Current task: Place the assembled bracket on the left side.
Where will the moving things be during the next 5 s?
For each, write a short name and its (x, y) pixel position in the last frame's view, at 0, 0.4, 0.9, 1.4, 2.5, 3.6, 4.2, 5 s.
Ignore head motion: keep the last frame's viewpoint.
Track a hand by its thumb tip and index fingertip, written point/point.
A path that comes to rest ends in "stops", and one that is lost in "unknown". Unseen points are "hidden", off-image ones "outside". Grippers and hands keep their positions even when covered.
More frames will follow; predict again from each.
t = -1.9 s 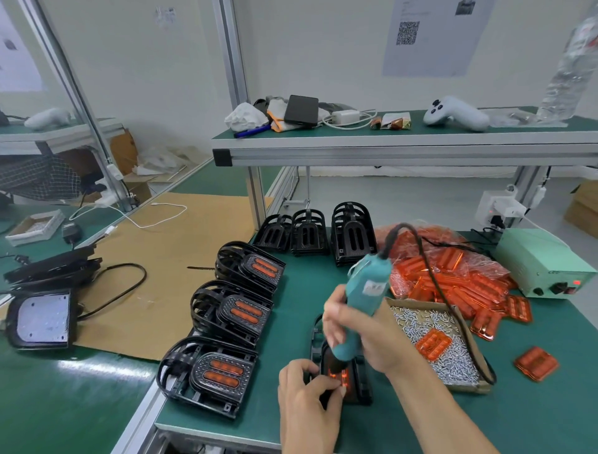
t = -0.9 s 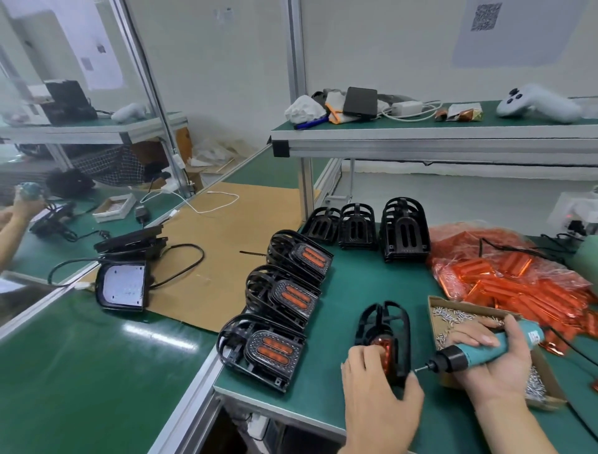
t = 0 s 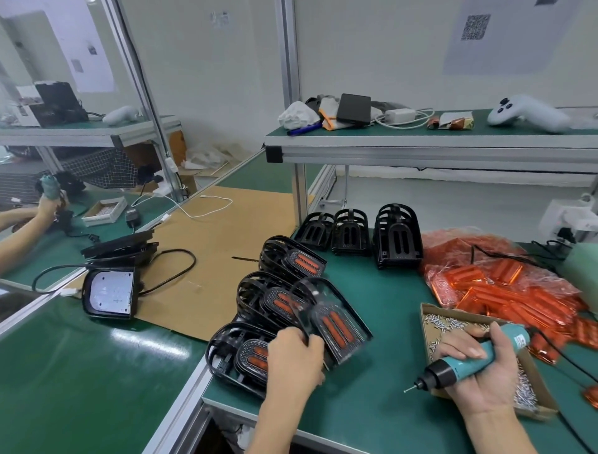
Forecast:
teal electric screwdriver: (475, 358) (473, 359) (473, 359) (473, 360) (487, 340) (472, 360) (476, 358) (487, 368)
black bracket with orange reflector: (329, 320) (272, 293) stops
black plastic bracket: (350, 230) (350, 230) (350, 230) (350, 230) (351, 229) (380, 358) (387, 364) (394, 352)
left hand: (310, 340)/(312, 356) (265, 309)/(241, 297) (276, 317)/(244, 292) (283, 289)/(250, 271) (363, 251)/(359, 235) (363, 374)/(362, 369) (367, 394)/(357, 367) (452, 335)/(469, 326)
right hand: (485, 323)/(477, 335) (481, 321)/(475, 335) (481, 322)/(474, 335) (483, 325)/(476, 338) (468, 305)/(444, 303) (481, 324)/(472, 339) (485, 327)/(473, 340) (502, 328)/(487, 339)

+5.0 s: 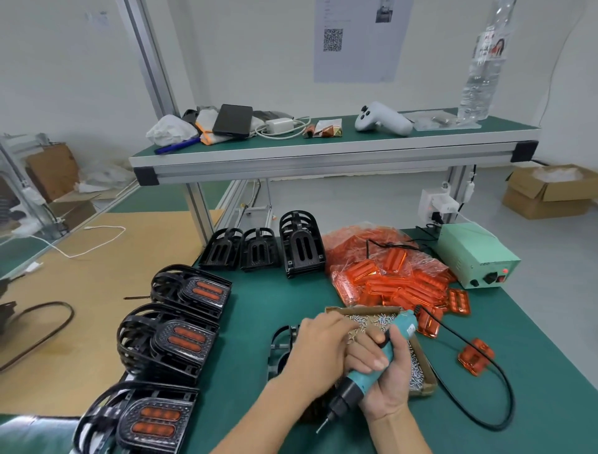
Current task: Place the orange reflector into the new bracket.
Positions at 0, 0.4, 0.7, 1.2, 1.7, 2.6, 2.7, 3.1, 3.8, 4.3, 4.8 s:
orange reflector: hidden hidden (369, 328) (292, 378) (295, 389) (295, 381) (294, 381) (294, 385) (290, 383) (288, 381) (299, 385)
left hand: (347, 337)/(361, 324) (366, 360)/(374, 346) (360, 334)/(366, 330) (296, 404)/(298, 391) (298, 426)/(302, 414) (299, 412)/(304, 403) (300, 412)/(305, 397) (306, 414)/(305, 396) (299, 362)/(284, 373) (274, 362)/(283, 364) (287, 371)/(289, 375)
right hand: (382, 322)/(371, 337) (389, 325)/(376, 339) (386, 325)/(373, 339) (375, 327)/(365, 342) (371, 328)/(364, 343) stops

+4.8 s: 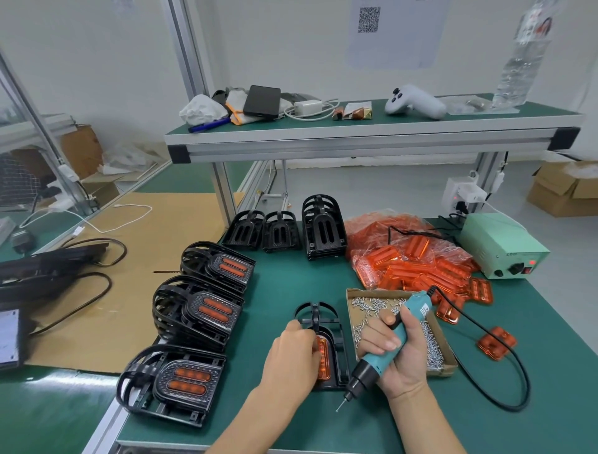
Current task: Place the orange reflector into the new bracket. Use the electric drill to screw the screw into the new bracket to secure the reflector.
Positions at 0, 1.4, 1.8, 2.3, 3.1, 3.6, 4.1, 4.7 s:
teal electric screwdriver: (390, 344) (393, 345) (392, 344) (395, 330) (388, 320) (389, 299) (343, 279) (319, 278)
small silver screw: hidden hidden hidden (321, 360) (311, 347) (312, 338) hidden hidden
left hand: (310, 344)/(311, 349) (358, 324)/(359, 327) (360, 325)/(363, 331) (309, 363)/(314, 359) (300, 342)/(308, 352) (308, 345)/(312, 346) (319, 340)/(319, 342) (319, 344)/(317, 344)
right hand: (392, 309)/(386, 325) (397, 308)/(389, 325) (394, 306)/(386, 322) (405, 298)/(397, 313) (390, 287)/(384, 301) (382, 267)/(378, 281) (318, 264)/(322, 278) (293, 273)/(304, 292)

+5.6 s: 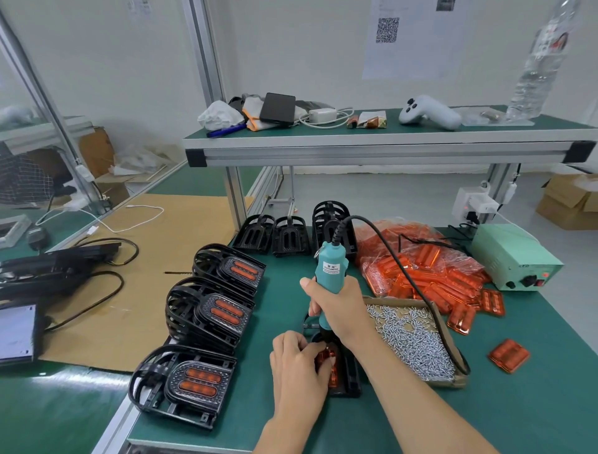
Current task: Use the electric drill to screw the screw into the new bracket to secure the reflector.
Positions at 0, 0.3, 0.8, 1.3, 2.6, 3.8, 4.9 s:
teal electric screwdriver: (330, 286) (336, 290) (355, 288) (418, 273) (420, 309) (402, 310) (352, 302)
small silver screw: hidden hidden hidden hidden (326, 350) (328, 356) (331, 375)
left hand: (332, 362)/(324, 347) (334, 361)/(326, 346) (336, 362)/(329, 344) (346, 349)/(344, 343) (336, 360)/(326, 345) (320, 351)/(329, 372) (335, 380)/(332, 371)
right hand: (304, 281)/(315, 301) (307, 283)/(320, 300) (331, 274)/(337, 292) (414, 240)/(409, 255) (425, 274)/(417, 288) (396, 276)/(391, 290) (321, 291)/(329, 310)

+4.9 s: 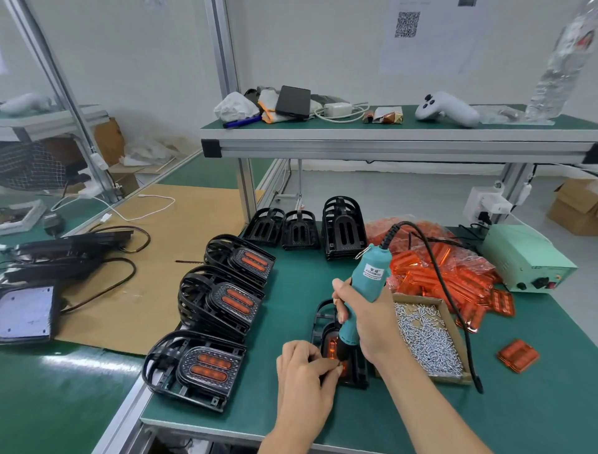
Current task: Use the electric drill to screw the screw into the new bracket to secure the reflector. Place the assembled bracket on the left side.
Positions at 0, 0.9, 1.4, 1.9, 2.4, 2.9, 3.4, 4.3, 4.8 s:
teal electric screwdriver: (363, 295) (346, 302) (356, 301) (409, 297) (434, 347) (432, 346) stops
black plastic bracket: (338, 344) (338, 347) (339, 346) (341, 344) (342, 336) (320, 315) (295, 340) (242, 253) (248, 257)
orange reflector: (336, 356) (336, 356) (336, 356) (336, 356) (324, 354) (311, 352) (298, 350) (251, 254) (258, 261)
left hand: (342, 372)/(340, 362) (344, 373)/(338, 363) (345, 375)/(339, 362) (343, 375)/(340, 369) (384, 354)/(345, 335) (332, 332)/(316, 320) (285, 299)/(271, 316) (217, 253)/(204, 246) (215, 259)/(207, 251)
right hand: (333, 282)/(341, 302) (317, 297)/(329, 315) (326, 297)/(334, 309) (400, 266)/(396, 279) (446, 309)/(434, 324) (437, 310)/(427, 324) (435, 310)/(426, 325) stops

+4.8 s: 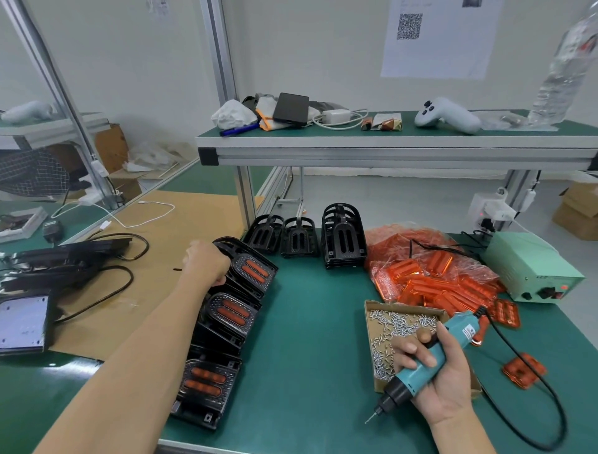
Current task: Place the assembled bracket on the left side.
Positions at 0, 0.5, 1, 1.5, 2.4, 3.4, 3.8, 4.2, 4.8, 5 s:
teal electric screwdriver: (429, 361) (428, 361) (427, 361) (426, 362) (434, 350) (425, 361) stops
black plastic bracket: (343, 234) (343, 234) (343, 234) (343, 234) (343, 229) (334, 359) (340, 365) (350, 365) stops
left hand: (211, 268)/(204, 260) (210, 264)/(207, 256) (213, 267)/(209, 266) (315, 243)/(313, 217) (351, 264)/(354, 244) (310, 361)/(315, 365) (320, 381)/(311, 395) (337, 335)/(331, 331) (413, 299)/(425, 278) (406, 292)/(415, 276)

